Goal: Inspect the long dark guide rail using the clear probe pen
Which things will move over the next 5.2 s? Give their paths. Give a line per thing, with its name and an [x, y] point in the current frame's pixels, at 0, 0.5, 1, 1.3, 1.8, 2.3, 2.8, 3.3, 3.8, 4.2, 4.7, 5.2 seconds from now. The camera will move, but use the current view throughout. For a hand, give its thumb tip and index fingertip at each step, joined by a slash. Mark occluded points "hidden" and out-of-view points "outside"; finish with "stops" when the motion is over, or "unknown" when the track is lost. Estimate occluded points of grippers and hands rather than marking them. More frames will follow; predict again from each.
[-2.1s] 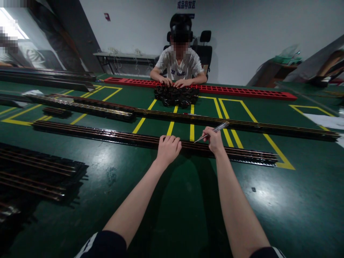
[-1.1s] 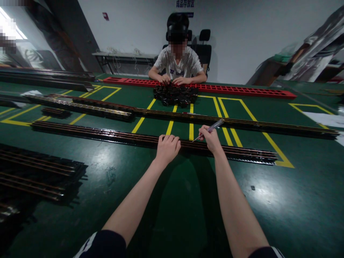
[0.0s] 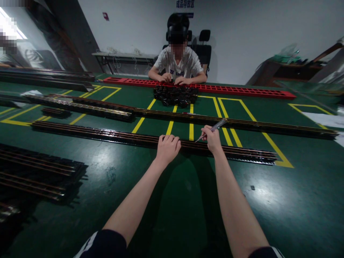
long dark guide rail: [152, 141] [150, 142] [138, 140] stops
clear probe pen: [212, 129] [208, 129] [194, 130] [194, 130] [195, 130] [199, 130] [201, 130] [202, 130] stops
left hand: [180, 141]/[180, 140] [176, 137]/[175, 140] [160, 135]/[162, 139] [162, 136]/[163, 139] [170, 138]/[170, 141] [170, 138]/[170, 141] [171, 138]/[169, 140] [171, 138]/[169, 140] [171, 138]/[170, 141] [170, 138]/[170, 141] [171, 138]/[170, 141] [180, 141]/[180, 141]
right hand: [201, 129]/[204, 135] [197, 128]/[201, 135] [183, 129]/[186, 137] [182, 129]/[185, 137] [183, 129]/[187, 136] [187, 130]/[190, 136] [189, 130]/[191, 136] [191, 130]/[193, 136] [191, 130]/[193, 136] stops

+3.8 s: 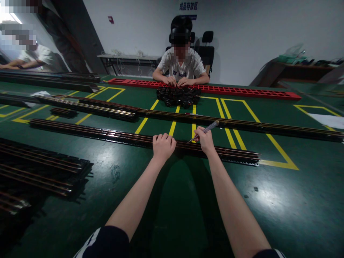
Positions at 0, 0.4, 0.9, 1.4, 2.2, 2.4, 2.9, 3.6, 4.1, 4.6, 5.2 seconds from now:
long dark guide rail: [140, 140] [140, 141] [140, 140] [139, 141] [137, 140] [138, 140] [137, 140] [138, 140] [135, 141] [129, 140] [128, 139]
clear probe pen: [205, 130] [207, 130] [207, 130] [207, 130] [212, 131] [212, 132] [214, 132] [216, 132] [211, 131] [207, 133] [210, 132]
left hand: [173, 138]/[173, 141] [173, 138]/[172, 141] [173, 138]/[173, 141] [183, 141]/[183, 142] [183, 141]/[182, 142] [183, 141]/[182, 143] [183, 141]/[183, 142] [183, 141]/[182, 142] [176, 137]/[176, 141] [173, 138]/[173, 141] [181, 142]/[180, 143]
right hand: [194, 131]/[196, 136] [196, 130]/[199, 136] [196, 130]/[199, 136] [196, 130]/[199, 136] [199, 132]/[203, 137] [201, 132]/[204, 138] [202, 132]/[205, 138] [204, 131]/[208, 138] [198, 131]/[202, 138] [194, 132]/[196, 138] [197, 132]/[200, 138]

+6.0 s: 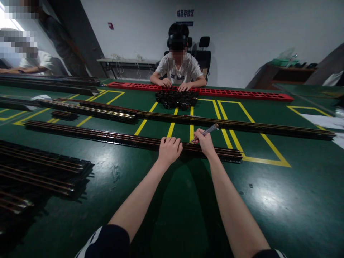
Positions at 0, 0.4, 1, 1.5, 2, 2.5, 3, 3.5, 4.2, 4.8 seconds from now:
clear probe pen: [205, 133] [205, 134] [207, 134] [209, 133] [208, 133] [209, 133] [214, 133] [217, 134] stops
left hand: [181, 143]/[180, 141] [181, 142]/[180, 143] [176, 140]/[175, 143] [176, 140]/[175, 142] [182, 142]/[183, 141] [185, 144]/[184, 144] [186, 144]/[185, 144] [186, 144]/[185, 144] [186, 145]/[185, 143] [189, 145]/[187, 144]
right hand: [193, 132]/[196, 138] [193, 133]/[196, 138] [194, 133]/[197, 139] [196, 133]/[199, 139] [196, 133]/[199, 139] [196, 133]/[200, 139] [202, 133]/[205, 139] [205, 134]/[208, 140] stops

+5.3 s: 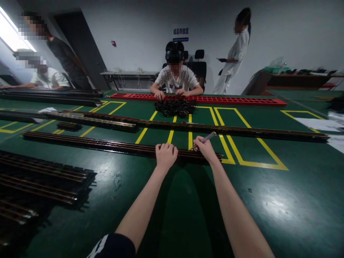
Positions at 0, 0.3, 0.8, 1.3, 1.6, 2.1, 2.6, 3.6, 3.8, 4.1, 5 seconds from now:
long dark guide rail: [118, 148] [119, 148] [115, 147] [115, 147] [114, 147] [114, 147] [109, 147] stops
clear probe pen: [205, 140] [205, 140] [207, 140] [213, 140] [214, 140] [213, 140] [204, 140] [207, 140] [207, 140] [211, 140] [212, 141]
left hand: [176, 146]/[175, 149] [180, 149]/[180, 150] [183, 150]/[182, 150] [183, 150]/[183, 150] [183, 150]/[183, 150] [181, 148]/[181, 151] [170, 145]/[172, 149] [183, 150]/[182, 150] stops
right hand: [193, 140]/[196, 145] [192, 140]/[196, 145] [195, 139]/[198, 145] [201, 140]/[203, 146] [201, 139]/[205, 146] [200, 139]/[204, 145] [191, 139]/[195, 146] [194, 140]/[198, 146] [195, 140]/[199, 146] [199, 140]/[202, 146] [201, 140]/[204, 146]

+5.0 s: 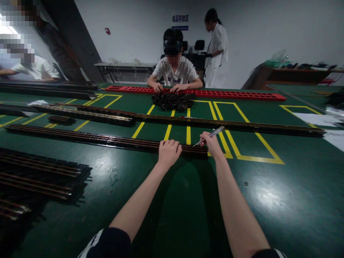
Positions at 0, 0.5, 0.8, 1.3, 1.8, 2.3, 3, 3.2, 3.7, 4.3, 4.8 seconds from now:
long dark guide rail: [104, 140] [105, 141] [104, 141] [100, 140] [101, 140] [100, 140] [100, 140] [100, 140] [98, 140] [95, 141] [95, 142]
clear probe pen: [211, 135] [211, 135] [211, 134] [205, 133] [206, 135] [211, 135] [217, 136] [216, 135] [217, 138] [226, 143] [216, 156]
left hand: [181, 145]/[180, 145] [181, 145]/[180, 145] [180, 143]/[179, 145] [173, 142]/[173, 144] [183, 145]/[182, 146] [183, 145]/[182, 145] [183, 145]/[182, 145] [183, 145]/[182, 145] [183, 145]/[182, 145] [183, 145]/[183, 145] [178, 147]/[177, 143]
right hand: [199, 134]/[203, 141] [199, 133]/[203, 140] [200, 133]/[203, 140] [192, 133]/[197, 140] [194, 134]/[198, 140] [199, 134]/[202, 141] [205, 135]/[208, 142] [204, 134]/[207, 142] [205, 135]/[208, 142] [215, 137]/[216, 144] [210, 145]/[209, 147]

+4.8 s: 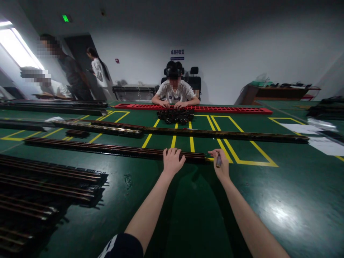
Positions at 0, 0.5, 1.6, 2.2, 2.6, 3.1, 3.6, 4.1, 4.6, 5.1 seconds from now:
long dark guide rail: [113, 150] [113, 150] [117, 150] [122, 151] [123, 151] [136, 153] [136, 152] [136, 152] [144, 153] [147, 153]
clear probe pen: [218, 161] [202, 165] [204, 163] [206, 162] [206, 164] [208, 164] [210, 162] [210, 163] [208, 165] [207, 164]
left hand: [184, 154]/[182, 151] [180, 156]/[180, 151] [177, 155]/[178, 149] [175, 155]/[176, 149] [175, 155]/[176, 150] [173, 155]/[174, 150] stops
right hand: [212, 151]/[211, 153] [198, 161]/[197, 156] [204, 160]/[204, 157] [208, 163]/[206, 156] [207, 161]/[205, 158] [210, 164]/[208, 159] [211, 163]/[209, 156] [209, 163]/[208, 158] stops

